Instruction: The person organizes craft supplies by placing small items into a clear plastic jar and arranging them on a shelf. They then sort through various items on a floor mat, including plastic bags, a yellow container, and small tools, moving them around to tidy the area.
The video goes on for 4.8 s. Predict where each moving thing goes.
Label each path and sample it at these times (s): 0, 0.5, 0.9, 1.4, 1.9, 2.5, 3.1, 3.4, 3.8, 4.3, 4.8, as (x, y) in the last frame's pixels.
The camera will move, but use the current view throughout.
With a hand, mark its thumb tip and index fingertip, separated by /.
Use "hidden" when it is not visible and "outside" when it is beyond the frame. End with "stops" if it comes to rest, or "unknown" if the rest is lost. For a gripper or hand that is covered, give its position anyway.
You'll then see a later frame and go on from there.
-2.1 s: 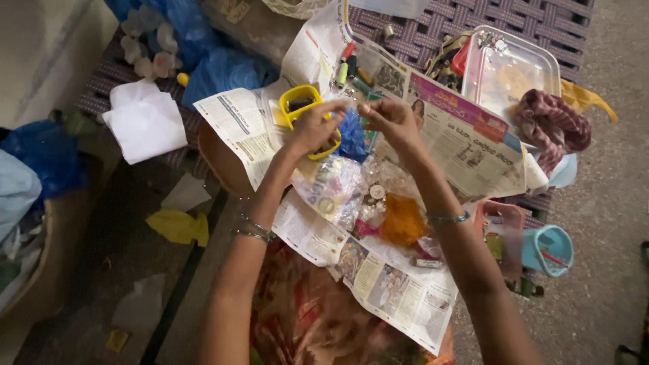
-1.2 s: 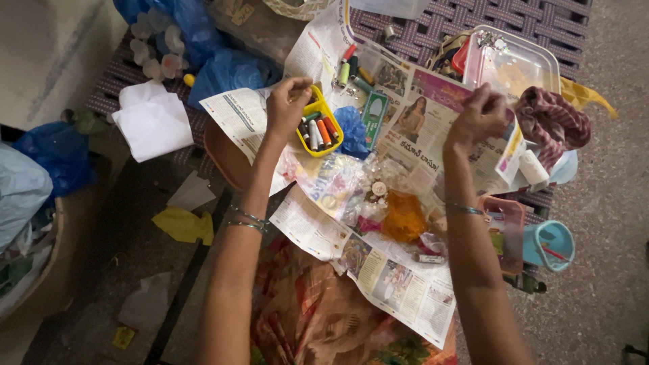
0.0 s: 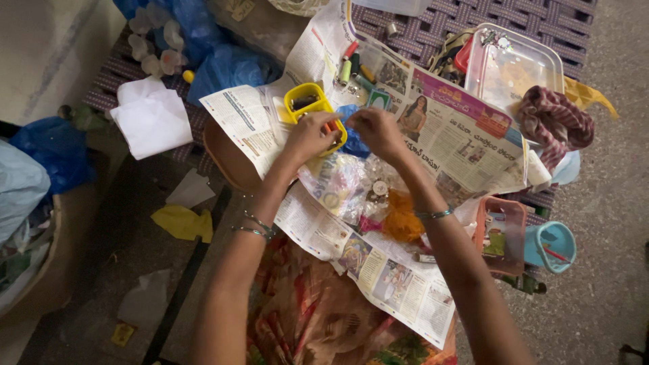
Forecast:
light green thread spool: (346, 71) (346, 71) (346, 71) (346, 71) (346, 71) (346, 71) (343, 83) (362, 84) (366, 120) (348, 198) (347, 299)
left hand: (338, 130)/(337, 118) (338, 123)/(329, 131) (336, 125)/(330, 132) (339, 126)/(336, 132) (335, 125)/(335, 123) (320, 111)/(320, 93) (285, 84)/(284, 84) (294, 88)/(293, 82) (349, 128)/(352, 94) (340, 216)/(337, 183) (334, 322)/(332, 291)
right hand: (353, 123)/(351, 123) (348, 121)/(354, 130) (351, 107)/(345, 121) (336, 111)/(341, 119) (359, 112)/(359, 121) (404, 82)/(387, 59) (340, 96)/(349, 93) (360, 92)/(375, 77) (371, 130)/(374, 112) (431, 180)/(442, 189) (392, 319)/(395, 261)

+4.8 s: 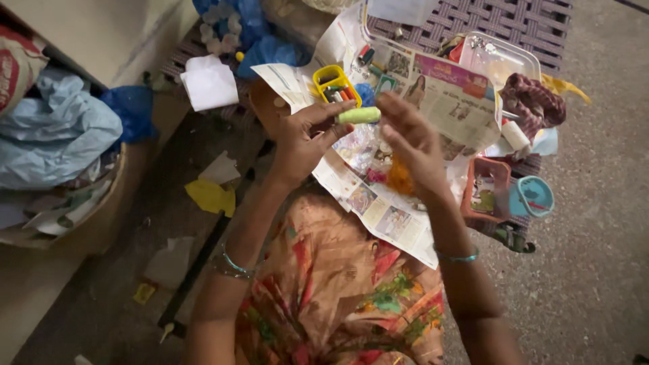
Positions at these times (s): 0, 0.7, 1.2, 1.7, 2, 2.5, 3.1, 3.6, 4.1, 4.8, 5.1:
yellow plastic container: (336, 92) (336, 92) (336, 92) (336, 92) (336, 92) (336, 92) (342, 76) stops
light green thread spool: (359, 116) (375, 115) (390, 98) (387, 76) (380, 71) (341, 89) (349, 95) stops
mustard yellow thread spool: hidden hidden hidden hidden hidden hidden hidden hidden (380, 20) (357, 29) (348, 28)
left hand: (349, 130)/(350, 103) (369, 133)/(366, 107) (384, 107)/(383, 85) (382, 76)/(391, 56) (351, 69)/(346, 39) (338, 98)/(333, 81) (337, 60)/(337, 48) (333, 59)/(334, 47) (338, 37)/(338, 29) (353, 30)/(354, 27) (339, 25)/(342, 24)
right hand: (388, 131)/(391, 100) (382, 156)/(386, 139) (398, 113)/(390, 107) (403, 73)/(410, 54) (390, 74)/(390, 69) (346, 88)/(352, 88) (366, 51)/(369, 44) (371, 68)/(374, 57) (384, 19)/(375, 18) (404, 22)/(399, 33) (414, 13)/(405, 10)

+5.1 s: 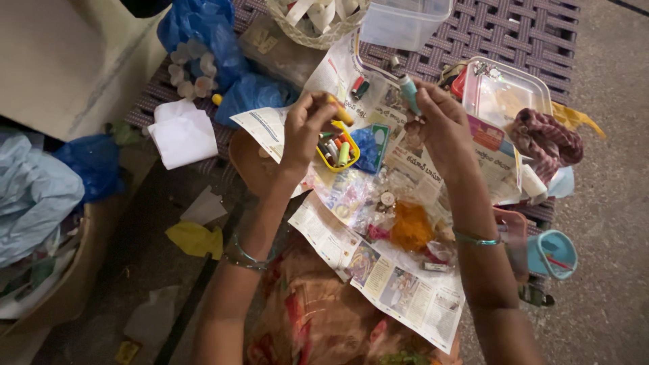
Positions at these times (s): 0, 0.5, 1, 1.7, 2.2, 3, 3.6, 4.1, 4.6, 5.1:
light teal thread spool: (410, 94) (383, 117) (348, 116) (334, 102) (360, 123) (393, 123) (350, 147) (346, 146) (340, 145) (340, 145)
mustard yellow thread spool: (340, 111) hidden hidden hidden hidden hidden (308, 140) (325, 141) (312, 120) (345, 137)
left hand: (329, 106)/(332, 103) (362, 119)/(366, 105) (339, 98)/(344, 113) (323, 95)/(335, 93) (354, 118)/(359, 113) (337, 127)/(349, 137) (298, 137)/(313, 123) (321, 130)/(329, 112) (321, 123)/(317, 106) (337, 135)/(332, 118)
right hand: (425, 96)/(411, 88) (391, 126)/(392, 116) (399, 130)/(394, 135) (432, 165)/(442, 145) (367, 136)/(367, 119) (409, 128)/(396, 129) (355, 151)/(356, 142) (346, 143)/(339, 135) (432, 127)/(430, 126) (369, 152)/(353, 137)

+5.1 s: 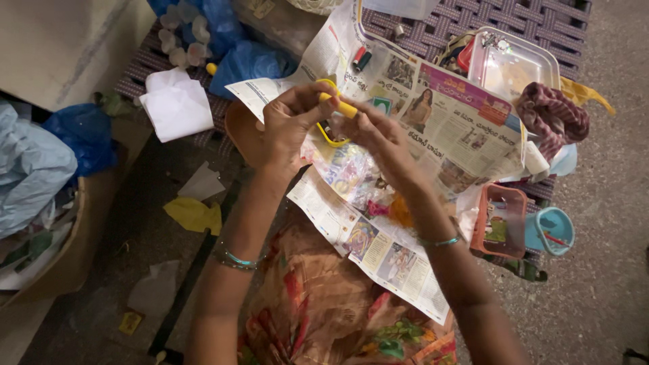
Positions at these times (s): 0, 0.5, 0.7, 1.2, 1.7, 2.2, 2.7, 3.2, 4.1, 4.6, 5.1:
mustard yellow thread spool: (340, 105) (341, 95) (347, 102) (350, 102) (352, 108) (360, 125) (361, 149) (357, 149) (354, 153) (344, 150) (336, 146)
left hand: (331, 103)/(326, 86) (328, 100)/(322, 87) (333, 104)/(327, 93) (327, 97)/(329, 98) (337, 113)/(334, 96) (340, 119)/(343, 110) (343, 148)/(347, 138) (340, 155)/(342, 145) (336, 158)/(339, 150) (330, 159)/(331, 150) (325, 153)/(325, 146)
right hand: (364, 121)/(348, 105) (354, 127)/(350, 128) (346, 136)/(355, 101) (364, 123)/(356, 141) (369, 126)/(368, 141) (367, 129)/(363, 146) (372, 136)/(372, 147) (367, 158)/(364, 162) (363, 167)/(363, 172) (353, 173)/(355, 179) (345, 172)/(350, 177)

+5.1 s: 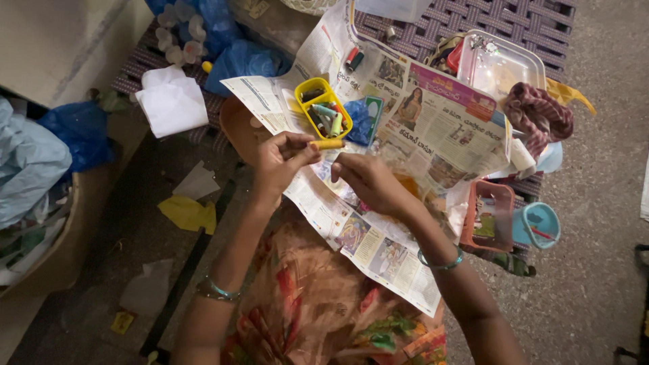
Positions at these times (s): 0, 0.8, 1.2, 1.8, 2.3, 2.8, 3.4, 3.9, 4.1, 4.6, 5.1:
yellow plastic container: (323, 109) (323, 109) (323, 109) (322, 103) (323, 100) (323, 98) (326, 100) (326, 103) (326, 104) (323, 104) (327, 90)
mustard yellow thread spool: (328, 144) (328, 152) (338, 105) (313, 90) (314, 84) (314, 84) (314, 84) hidden hidden hidden hidden
coral red thread spool: (352, 56) (352, 56) (352, 56) (352, 56) (352, 56) (361, 50) (359, 63) (320, 101) stops
dark green thread spool: (356, 61) (356, 61) (356, 61) (356, 61) (356, 61) (363, 49) (355, 46) (312, 47) (309, 47) (297, 61) (302, 236)
left hand: (317, 151)/(317, 144) (319, 161)/(318, 151) (307, 122)/(302, 98) (303, 107)/(298, 86) (304, 98)/(300, 81) (302, 85)/(301, 70) (300, 90)/(296, 77) (301, 98)/(299, 79) (304, 107)/(305, 95) (299, 101)/(291, 90) (314, 85)/(304, 84)
right hand: (336, 169)/(340, 174) (351, 133)/(350, 112) (343, 110)/(345, 101) (326, 82)/(324, 75) (349, 70)/(347, 57) (348, 65)/(351, 48) (345, 50)/(359, 38) (316, 70)/(313, 55) (319, 70)/(311, 57) (321, 81)/(310, 62) (343, 84)/(344, 79)

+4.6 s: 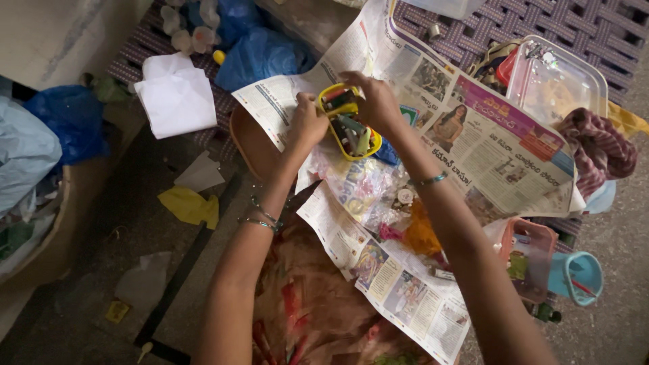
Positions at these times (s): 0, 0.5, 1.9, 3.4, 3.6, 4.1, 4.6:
yellow plastic container: (350, 123) (360, 113) (339, 352) (353, 350) (337, 355) (307, 329) (261, 315)
light green thread spool: (363, 141) (363, 141) (363, 141) (369, 327) (356, 345) (330, 358) (330, 358)
light teal thread spool: (352, 125) (352, 125) (356, 364) outside stops
dark green thread spool: (341, 100) (333, 342) stops
left hand: (323, 114)/(314, 99) (344, 104)/(332, 99) (302, 303)/(337, 280) (363, 343)/(341, 296) (358, 340)/(337, 300) (325, 313)/(306, 285) (279, 300)/(263, 278)
right hand: (353, 99)/(343, 77) (377, 105)/(378, 98) (378, 354)/(377, 336) outside outside (358, 360)/(356, 340) (335, 192)/(333, 184)

